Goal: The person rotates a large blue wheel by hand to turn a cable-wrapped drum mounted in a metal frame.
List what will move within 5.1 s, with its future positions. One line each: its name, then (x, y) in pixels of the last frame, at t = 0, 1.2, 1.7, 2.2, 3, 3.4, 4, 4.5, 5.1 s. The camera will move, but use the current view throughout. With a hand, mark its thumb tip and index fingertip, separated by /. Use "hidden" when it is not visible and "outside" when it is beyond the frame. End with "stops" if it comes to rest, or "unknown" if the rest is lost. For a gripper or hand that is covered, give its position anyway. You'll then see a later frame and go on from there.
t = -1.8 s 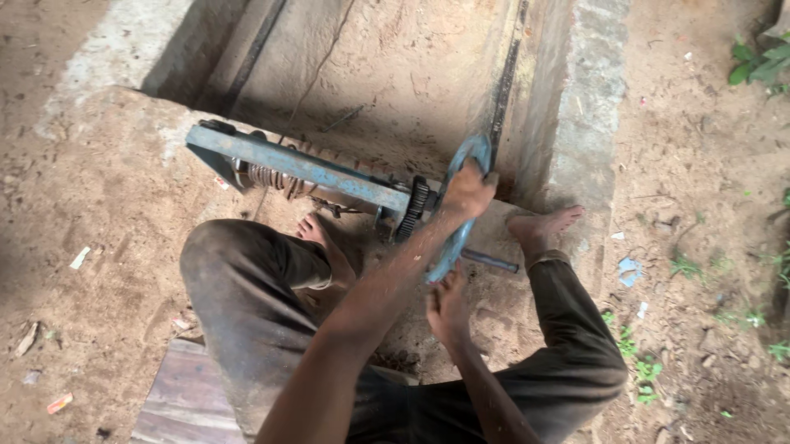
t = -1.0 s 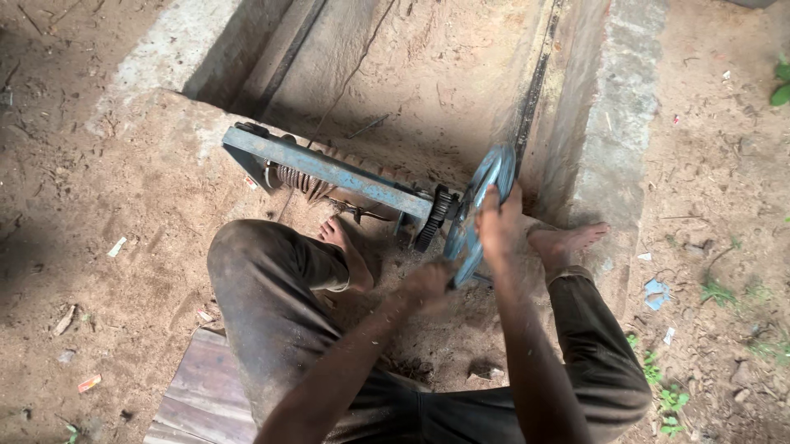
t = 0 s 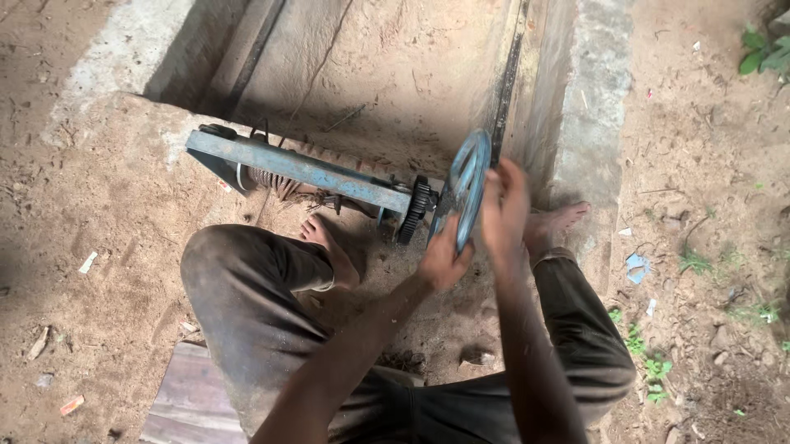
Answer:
left hand: (464, 242)/(459, 211) (482, 215)/(462, 176) (435, 266)/(446, 257) (507, 162)/(475, 146) (437, 242)/(443, 238) (503, 168)/(468, 148) (459, 248)/(447, 238) (449, 278)/(439, 266) (503, 170)/(470, 155)
right hand: (495, 175)/(500, 163) (503, 268)/(488, 260) (465, 171)/(477, 156) (440, 256)/(436, 260) (464, 172)/(493, 142) (448, 237)/(446, 237) (508, 240)/(492, 238) (466, 163)/(464, 175) (436, 263)/(433, 265)

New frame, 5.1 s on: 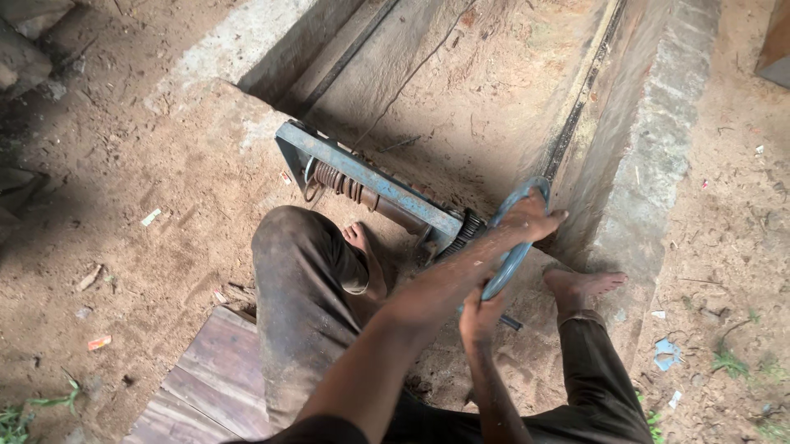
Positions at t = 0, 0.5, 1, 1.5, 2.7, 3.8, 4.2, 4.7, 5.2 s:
large blue spoked handwheel: (509, 239) (507, 233) (514, 236) (512, 237) (522, 253) (502, 230) (513, 229) (512, 223) (513, 238)
left hand: (564, 209)/(533, 189) (519, 270)/(510, 242) (478, 283)/(477, 274) (562, 212)/(536, 181) (506, 316)/(502, 290) (488, 287)/(479, 262) (480, 301)/(469, 268) (495, 290)/(477, 251) (492, 238)/(485, 237)
right hand: (476, 283)/(472, 284) (549, 242)/(557, 229) (526, 213)/(533, 209) (483, 275)/(474, 285) (530, 239)/(543, 219) (533, 195)/(528, 191) (476, 285)/(489, 273) (538, 188)/(551, 183) (472, 311)/(490, 288)

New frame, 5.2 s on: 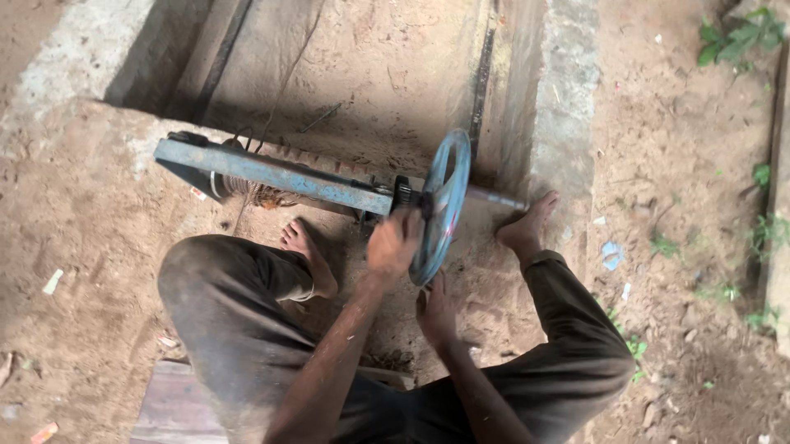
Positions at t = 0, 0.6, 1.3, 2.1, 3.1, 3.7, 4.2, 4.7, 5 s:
large blue spoked handwheel: (439, 207) (434, 203) (436, 197) (455, 196) (442, 202) (437, 201) (436, 205) (445, 206) (447, 206)
left hand: (417, 216)/(411, 216) (432, 268)/(425, 236) (434, 276)/(434, 268) (448, 294)/(441, 264) (381, 283)/(383, 262) (376, 282)/(373, 257) (373, 283)/(369, 263) (377, 286)/(379, 267) (375, 285)/(378, 266)
right hand: (421, 292)/(431, 265) (461, 226)/(458, 208) (432, 193)/(428, 191) (462, 191)/(457, 189) (452, 190)/(445, 189) (450, 186)/(444, 187) (446, 190)/(441, 191) (459, 196)/(455, 194) (463, 198)/(458, 195)

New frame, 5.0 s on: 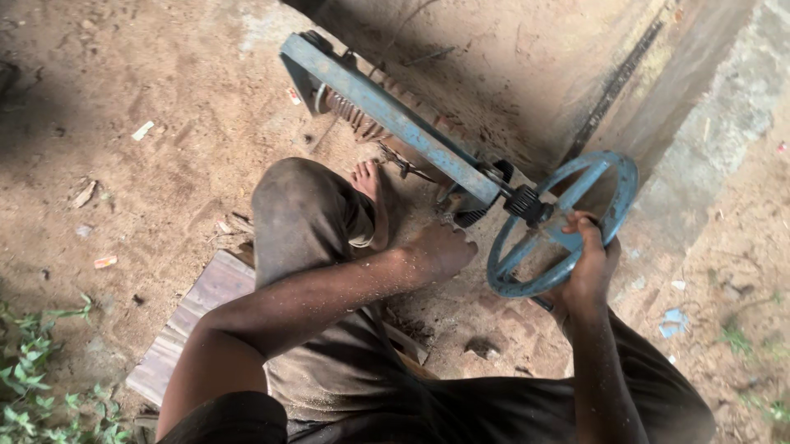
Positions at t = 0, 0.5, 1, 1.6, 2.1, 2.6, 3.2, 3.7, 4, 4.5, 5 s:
right hand: (585, 225)/(579, 218) (577, 218)/(573, 214) stops

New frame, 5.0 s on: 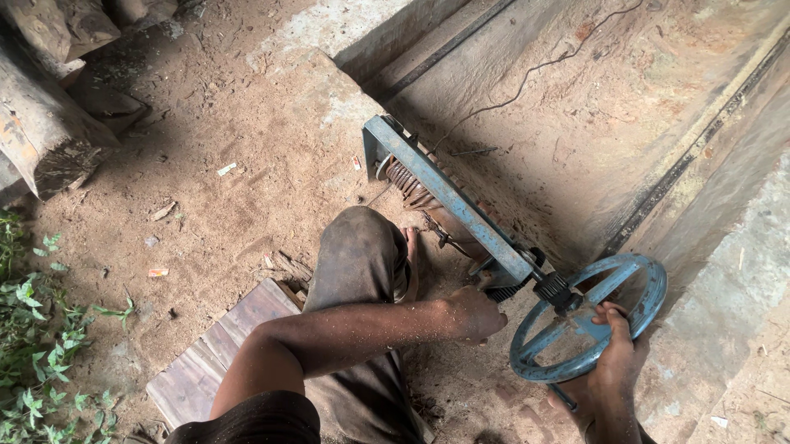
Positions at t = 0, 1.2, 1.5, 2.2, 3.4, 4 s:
left hand: (484, 347)/(481, 324) (483, 347)/(478, 325) (484, 345)/(479, 323) (478, 337)/(484, 313) (475, 340)/(484, 322) (470, 332)/(486, 322)
right hand: (612, 312)/(606, 307) (612, 313)/(606, 306) (611, 309)/(606, 302) (610, 308)/(602, 299) (610, 311)/(625, 299) (613, 310)/(630, 298)

